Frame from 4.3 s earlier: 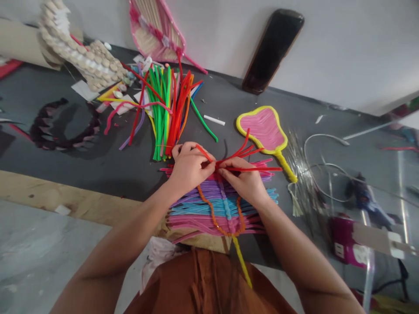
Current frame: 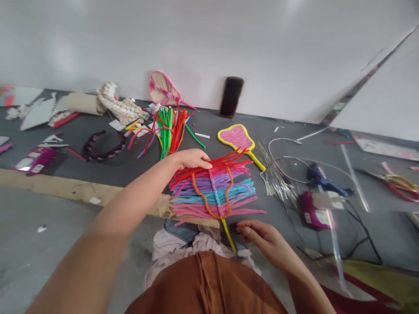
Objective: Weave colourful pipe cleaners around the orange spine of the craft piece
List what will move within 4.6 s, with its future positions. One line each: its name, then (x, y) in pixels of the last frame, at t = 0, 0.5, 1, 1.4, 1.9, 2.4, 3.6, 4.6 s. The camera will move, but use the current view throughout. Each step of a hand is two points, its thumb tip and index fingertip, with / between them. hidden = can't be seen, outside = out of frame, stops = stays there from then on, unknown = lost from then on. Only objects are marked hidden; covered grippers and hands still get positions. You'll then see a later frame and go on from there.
multicoloured pipe cleaner fan with orange frame and yellow handle: (215, 188) (208, 171) (204, 232) (191, 199) (198, 189) (193, 187) (181, 186) (186, 180)
left hand: (211, 168)/(210, 170) (193, 149)/(192, 147) (145, 203)/(157, 209) (137, 203)/(143, 206) (152, 189)/(161, 192) (154, 178)/(164, 178) (158, 162)/(162, 164) (169, 161)/(172, 162)
right hand: (242, 229)/(235, 228) (228, 217)/(215, 198) unknown

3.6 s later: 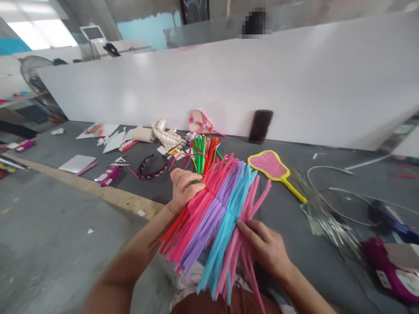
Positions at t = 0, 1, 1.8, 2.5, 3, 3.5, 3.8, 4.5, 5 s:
multicoloured pipe cleaner fan with orange frame and yellow handle: (219, 208) (223, 202) (221, 202) (226, 199) (229, 196) stops
pink fan with yellow rim and handle: (268, 165) (268, 165) (268, 165) (268, 165) (268, 165) (269, 154) (276, 143) (265, 148) (242, 160)
left hand: (202, 184)/(205, 185) (209, 182)/(212, 183) (184, 219)/(193, 206) (219, 185)/(220, 173) (223, 185)/(223, 175) (224, 182)/(223, 175) (224, 182)/(223, 176) (227, 184)/(226, 178) (235, 164)/(228, 155)
right hand: (252, 231)/(236, 220) (249, 227)/(237, 218) (246, 230)/(233, 221) (245, 227)/(235, 218) (284, 184)/(279, 182) (291, 176)/(287, 173) (284, 170)/(281, 178) (278, 173)/(275, 181) (269, 183)/(264, 178)

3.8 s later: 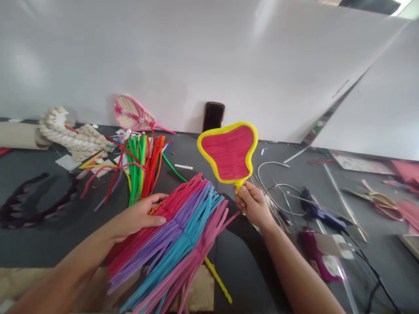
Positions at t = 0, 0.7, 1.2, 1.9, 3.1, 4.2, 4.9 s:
multicoloured pipe cleaner fan with orange frame and yellow handle: (177, 230) (180, 232) (177, 244) (177, 244) (193, 263) (198, 255) (199, 247)
pink fan with yellow rim and handle: (229, 153) (218, 160) (192, 182) (193, 183) (229, 169) stops
left hand: (169, 218)/(172, 198) (174, 218)/(175, 200) (180, 191)/(173, 174) (182, 193)/(172, 176) (179, 239)/(183, 221) (190, 239)/(190, 227) (188, 238)/(191, 224)
right hand: (240, 186)/(237, 193) (233, 191)/(231, 199) (226, 203)/(219, 199) (224, 204)/(217, 201) (184, 212)/(181, 211) (191, 207)/(190, 209) (192, 204)/(188, 206)

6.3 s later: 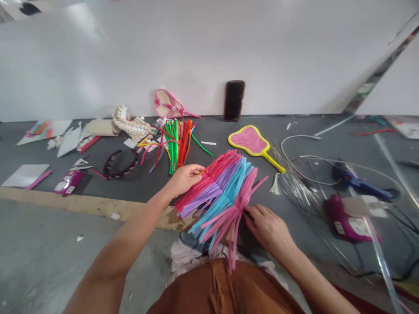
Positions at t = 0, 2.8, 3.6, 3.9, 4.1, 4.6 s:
multicoloured pipe cleaner fan with orange frame and yellow handle: (219, 192) (234, 174) (223, 204) stops
left hand: (204, 178)/(206, 170) (186, 162)/(186, 156) (215, 186)/(220, 180) (215, 186)/(220, 180) (215, 183)/(218, 178) (218, 190)/(215, 171)
right hand: (247, 212)/(245, 211) (231, 189)/(228, 192) (254, 271)/(255, 275) (230, 208)/(220, 204) (228, 191)/(224, 190) (220, 181)/(211, 170)

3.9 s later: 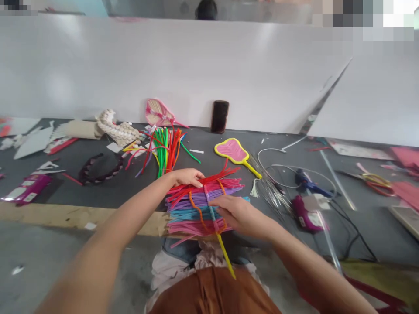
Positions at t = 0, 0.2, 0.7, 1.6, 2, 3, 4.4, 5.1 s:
left hand: (203, 190)/(207, 185) (203, 188)/(205, 184) (206, 194)/(203, 177) (197, 220)/(185, 188) (203, 226)/(189, 189) (199, 230)/(183, 192) (213, 213)/(205, 185) (189, 188)/(188, 182)
right hand: (217, 208)/(208, 205) (215, 195)/(211, 195) (208, 184)/(200, 174) (206, 200)/(211, 178) (208, 199)/(212, 178) (211, 201)/(212, 180) stops

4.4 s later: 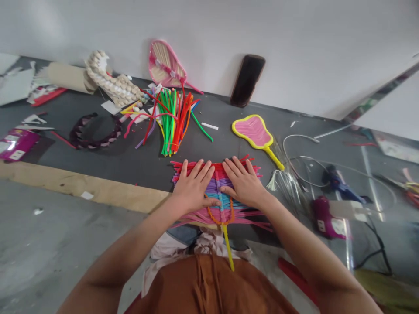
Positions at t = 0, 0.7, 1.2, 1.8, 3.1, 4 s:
left hand: (221, 200)/(215, 168) (197, 171)/(197, 162) (207, 164)/(208, 168) (207, 167)/(205, 173) (210, 169)/(213, 165) (214, 193)/(218, 169)

